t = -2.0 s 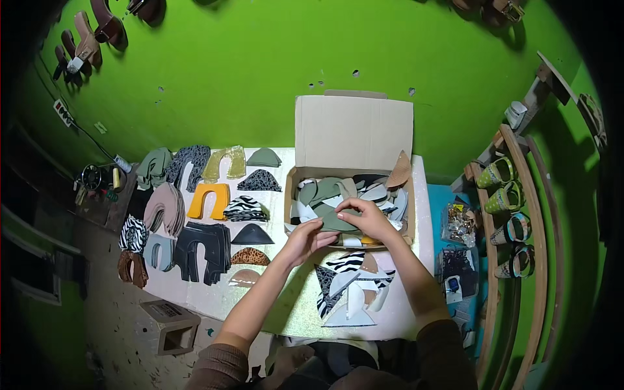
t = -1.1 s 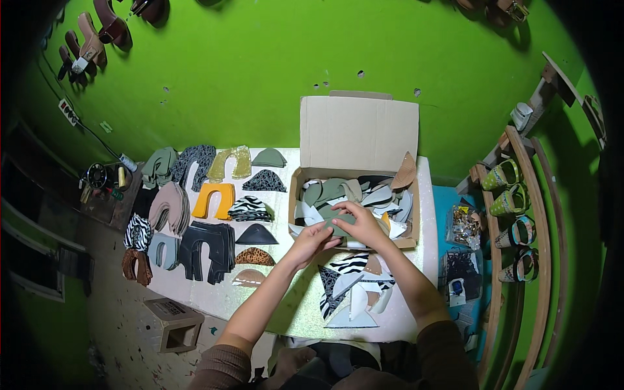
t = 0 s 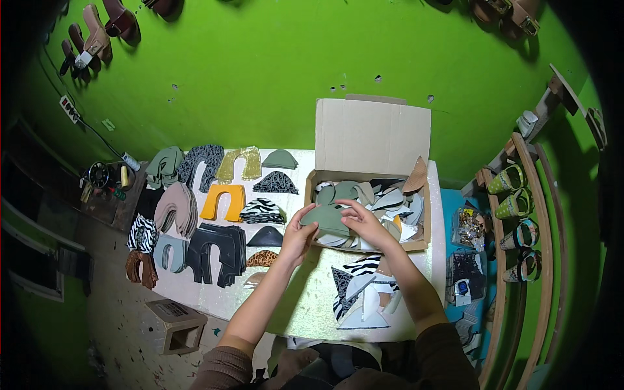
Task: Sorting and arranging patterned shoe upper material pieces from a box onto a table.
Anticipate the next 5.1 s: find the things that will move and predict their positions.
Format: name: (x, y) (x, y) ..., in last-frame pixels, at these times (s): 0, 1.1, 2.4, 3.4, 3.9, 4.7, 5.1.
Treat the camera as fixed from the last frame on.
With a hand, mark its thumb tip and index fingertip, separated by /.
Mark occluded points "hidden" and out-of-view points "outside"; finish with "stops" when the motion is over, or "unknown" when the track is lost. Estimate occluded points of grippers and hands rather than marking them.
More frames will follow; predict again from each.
olive green half-moon pieces: (326, 219) (281, 157) stops
olive green half-moon piece: hidden hidden hidden (335, 196) (302, 190) (304, 189) (304, 195)
olive green half-moon piece: hidden hidden hidden hidden (330, 192) (337, 180) (323, 188)
left hand: (319, 224)/(315, 205) (268, 157)/(269, 153) (318, 194)/(323, 186) (327, 190)/(339, 202) (289, 193)/(297, 190) (287, 196)/(292, 185) (293, 198)/(299, 185)
right hand: (341, 218)/(334, 207) (299, 163)/(294, 160) (354, 216)/(344, 210) (368, 190)/(367, 183) (334, 193)/(337, 188) (349, 179)/(353, 162) (334, 187)/(332, 178)

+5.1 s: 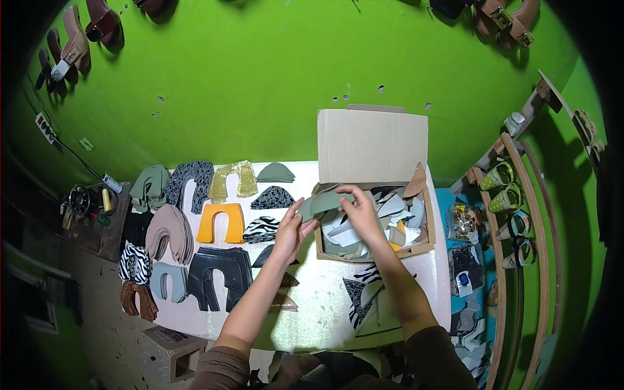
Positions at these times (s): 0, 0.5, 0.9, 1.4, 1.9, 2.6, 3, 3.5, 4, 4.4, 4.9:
olive green half-moon piece: (329, 201) (310, 211) (298, 210) (268, 169) (275, 174) stops
olive green half-moon piece: hidden hidden hidden hidden hidden hidden hidden (367, 221) (366, 233) (345, 257) (311, 242)
left hand: (298, 214)/(301, 199) (298, 215)/(301, 205) (285, 212)/(288, 206) (253, 173)/(253, 173) (262, 176)/(261, 171) (267, 196)/(280, 182) (325, 228)/(341, 214) (350, 243)/(360, 233) (357, 245)/(354, 241) (326, 257)/(328, 257) (304, 247)/(304, 240)
right hand: (341, 200)/(337, 191) (320, 213)/(317, 204) (314, 210)/(311, 207) (284, 166)/(286, 166) (293, 174)/(289, 173) (289, 195)/(287, 183) (371, 215)/(368, 209) (369, 226)/(373, 212) (368, 235)/(369, 224) (362, 256)/(359, 255) (349, 227)/(353, 218)

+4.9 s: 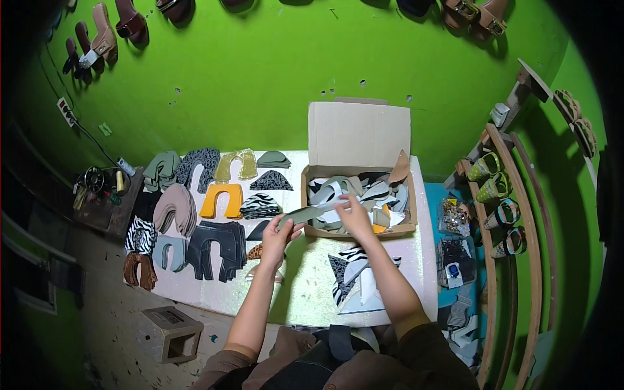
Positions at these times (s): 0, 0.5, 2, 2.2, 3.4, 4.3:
olive green half-moon piece: (330, 206) (328, 224) (307, 213) (298, 202) (273, 163) (274, 156)
left hand: (292, 219)/(293, 214) (282, 224)/(288, 219) (295, 220)/(301, 215) (287, 211)/(292, 205) (263, 167)/(260, 161) (315, 253)/(319, 236)
right hand: (335, 205)/(340, 199) (339, 222)/(345, 213) (321, 206)/(322, 196) (312, 199)/(311, 195) (286, 165)/(282, 165) (331, 244)/(324, 239)

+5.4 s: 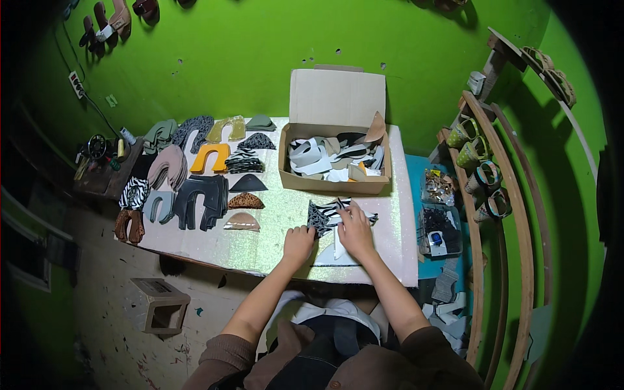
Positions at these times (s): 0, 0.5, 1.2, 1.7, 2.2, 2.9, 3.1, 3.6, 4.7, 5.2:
black and grey patterned half-moon piece: (317, 217) (310, 221) (257, 216) (252, 191) (248, 130) (255, 142) stops
left hand: (312, 241)/(310, 230) (303, 243)/(300, 241) (250, 221)/(252, 220) (243, 206)/(244, 192) (238, 145)/(237, 135) (239, 149)/(241, 144) (233, 166)/(242, 150) (272, 233)/(282, 222) (294, 230)/(296, 228) (292, 229)/(296, 226)
right hand: (342, 223)/(341, 211) (310, 229)/(316, 227) (274, 227)/(276, 221) (277, 204)/(274, 200) (268, 138)/(264, 135) (271, 149)/(269, 148) (262, 158)/(260, 154) (287, 226)/(286, 219) (335, 214)/(340, 202) (340, 208)/(340, 199)

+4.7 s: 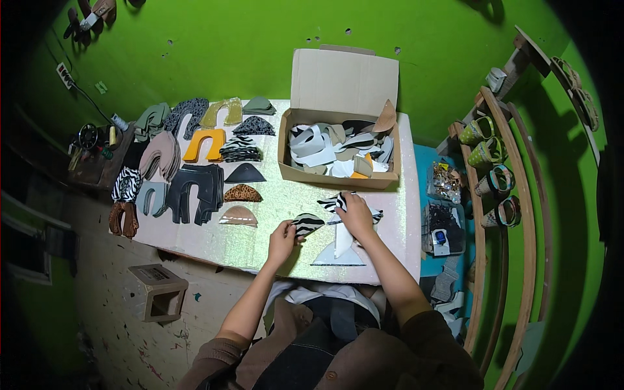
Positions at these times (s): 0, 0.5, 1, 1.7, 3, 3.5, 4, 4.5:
zebra-striped half-moon piece: (333, 203) (337, 210) (326, 208) (325, 208) (309, 219) (302, 226) (261, 202) (241, 145)
left hand: (295, 225)/(297, 222) (293, 224)/(297, 219) (294, 225)/(303, 223) (291, 230)/(295, 225) (301, 227)/(304, 226) (303, 237)/(295, 218) (258, 216)/(252, 192) (236, 158)/(234, 138)
right hand: (339, 209)/(345, 196) (345, 203)/(345, 192) (325, 217)/(326, 212) (333, 216)/(325, 202) (321, 221)/(326, 211) (311, 238)/(308, 213) (271, 213)/(270, 191) (250, 155)/(249, 137)

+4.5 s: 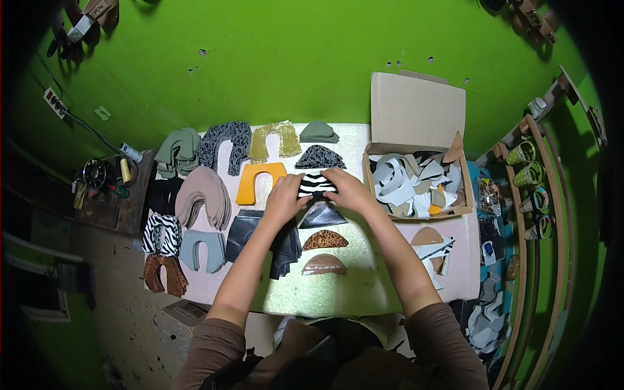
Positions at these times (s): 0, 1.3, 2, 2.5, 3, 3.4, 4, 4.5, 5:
tan half-moon piece: (427, 236) (427, 236) (427, 236) (427, 236) (419, 234) (406, 242) (386, 259) (359, 267) (326, 271)
left hand: (309, 199)/(303, 176) (313, 214)/(310, 183) (309, 217)/(310, 189) (369, 262)/(368, 243) (384, 262)/(379, 243) (384, 268)/(378, 251) (366, 264)/(363, 260) (349, 269)/(348, 262) (326, 270)/(324, 265)
right hand: (326, 195)/(323, 174) (319, 215)/(323, 184) (326, 213)/(324, 190) (375, 267)/(369, 258) (423, 238)/(428, 224) (414, 242)/(413, 235) (396, 259)/(397, 248) (361, 275)/(357, 268) (329, 274)/(326, 271)

